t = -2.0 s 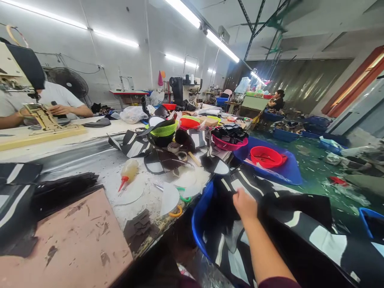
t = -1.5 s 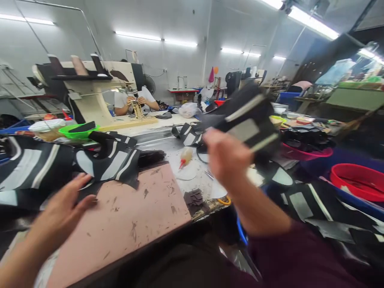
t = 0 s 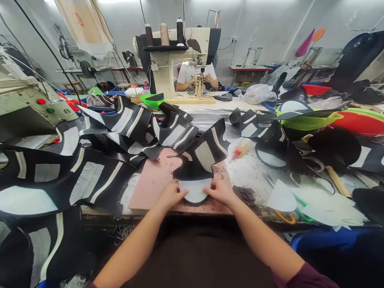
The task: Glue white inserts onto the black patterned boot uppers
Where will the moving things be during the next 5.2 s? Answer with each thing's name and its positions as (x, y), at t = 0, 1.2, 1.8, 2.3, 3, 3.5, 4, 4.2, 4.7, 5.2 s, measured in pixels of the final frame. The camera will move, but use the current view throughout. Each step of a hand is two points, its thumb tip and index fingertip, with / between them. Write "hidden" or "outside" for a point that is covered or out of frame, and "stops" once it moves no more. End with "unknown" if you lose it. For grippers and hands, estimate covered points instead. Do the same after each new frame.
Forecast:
black patterned boot upper: (200, 162) (191, 162) (190, 165) (178, 173) (171, 173) (170, 174) (169, 172) (169, 173) (171, 172) (189, 175)
white toe insert: (195, 190) (174, 190) (172, 194) (149, 189) (138, 178) (139, 178) (140, 178) (140, 178) (141, 177) (160, 161)
glue bottle with red nozzle: (242, 149) (242, 149) (242, 145) (240, 148) (237, 153) (234, 153) (235, 168) (236, 175) (246, 184) (265, 178)
left hand: (186, 190)/(186, 192) (189, 186)/(189, 187) (205, 208)/(209, 189) (206, 187)/(206, 173) (200, 192)/(208, 176) (200, 193)/(208, 177) (201, 193)/(207, 177) (202, 193)/(207, 177) (202, 193)/(206, 178) (188, 192)/(195, 189)
right hand: (205, 188)/(209, 191) (207, 173)/(202, 171) (240, 146)/(244, 147) unknown

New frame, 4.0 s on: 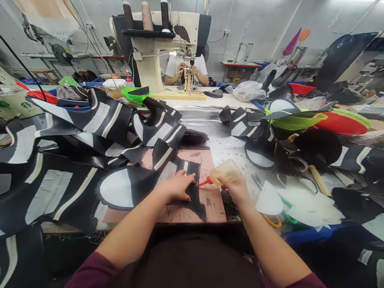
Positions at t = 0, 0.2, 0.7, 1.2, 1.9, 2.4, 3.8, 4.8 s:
black patterned boot upper: (153, 178) (153, 179) (155, 179) (175, 182) (150, 191) hidden (152, 194) (164, 183)
white toe insert: (117, 188) (117, 188) (118, 187) (141, 167) (164, 156) hidden (162, 158) (121, 156)
glue bottle with red nozzle: (223, 174) (225, 181) (236, 193) (256, 187) (238, 174) (191, 154) (221, 185) (237, 158)
left hand: (188, 201)/(195, 182) (189, 201)/(195, 183) (189, 201)/(194, 184) (173, 202)/(181, 197) (186, 205)/(176, 175) unknown
right hand: (218, 176)/(221, 175) (218, 185)/(224, 180) (228, 199)/(235, 182) (259, 189)/(245, 181) (233, 177)/(229, 169) (185, 159)/(191, 148) (216, 193)/(217, 182) (238, 154)/(240, 155)

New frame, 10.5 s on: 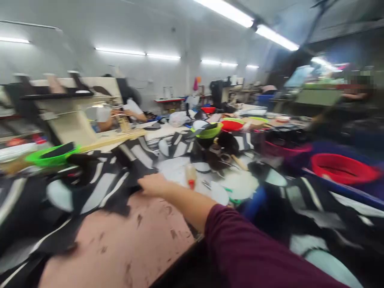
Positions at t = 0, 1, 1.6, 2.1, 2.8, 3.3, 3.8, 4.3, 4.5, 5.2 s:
black patterned boot upper: (139, 162) (152, 162) stops
black patterned boot upper: hidden (334, 197) (247, 126) (131, 216) (144, 239) (115, 231) (125, 223) (125, 223) (125, 223) (115, 233)
white toe insert: (218, 194) (218, 194) (218, 194) (218, 194) outside (131, 266) (145, 264) (141, 267) (141, 270) outside
right hand: (137, 185)/(139, 181) (294, 181)/(287, 183) (258, 129)/(262, 113) (178, 222)/(175, 221) (155, 247)/(160, 243) (134, 242)/(142, 242) (149, 251)/(153, 248) (146, 264)/(141, 251) (146, 280)/(136, 260) (189, 176)/(199, 173)

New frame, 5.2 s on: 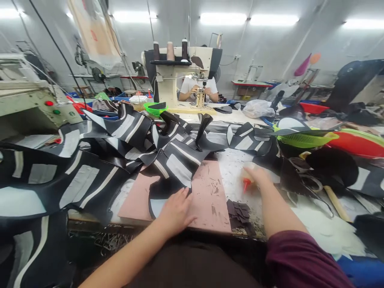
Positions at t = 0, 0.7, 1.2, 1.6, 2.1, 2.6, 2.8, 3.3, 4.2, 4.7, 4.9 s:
black patterned boot upper: (176, 172) (176, 179) (174, 181) (174, 179) (171, 181) (166, 176) (166, 176) (172, 177) (173, 175) (172, 177) (175, 181)
white toe insert: (159, 207) (159, 213) (167, 210) (175, 210) (178, 206) (180, 201) (169, 201) (169, 209) (168, 213) (167, 207) (155, 207)
left hand: (189, 212)/(187, 197) (148, 222)/(151, 224) (145, 227)/(154, 222) (144, 230)/(152, 222) (155, 230)/(160, 216) (167, 209)/(172, 208) (162, 199)/(167, 200) (161, 208)/(158, 215) (166, 241)/(171, 210) (184, 223)/(183, 202) (171, 247)/(180, 217)
right hand: (245, 167)/(257, 170) (161, 219)/(160, 217) (156, 221)/(158, 212) (152, 220)/(151, 219) (185, 210)/(186, 212) (186, 208)/(193, 206) (174, 204)/(181, 208) (180, 206)/(185, 205) (172, 224)/(169, 208) (251, 166)/(259, 165) (244, 168)/(253, 170)

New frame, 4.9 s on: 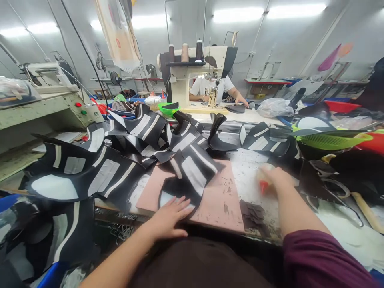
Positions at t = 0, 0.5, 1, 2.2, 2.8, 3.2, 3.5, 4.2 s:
glue bottle with red nozzle: (266, 177) (290, 168) (259, 166) (249, 158) (248, 160) (246, 163) (243, 166) (242, 172)
black patterned boot upper: (189, 176) (171, 188) (180, 176) (178, 173) stops
white toe insert: (169, 200) (142, 177) (149, 172) stops
left hand: (185, 237)/(192, 211) (201, 210)/(202, 192) (204, 195)/(211, 183) (201, 199)/(212, 182) stops
right hand: (258, 167)/(268, 170) (304, 161)/(285, 162) (257, 166)/(256, 165) (251, 153)/(250, 147) (245, 158)/(249, 150) (249, 159)/(247, 159) (237, 165)/(244, 164) (237, 171)/(242, 171)

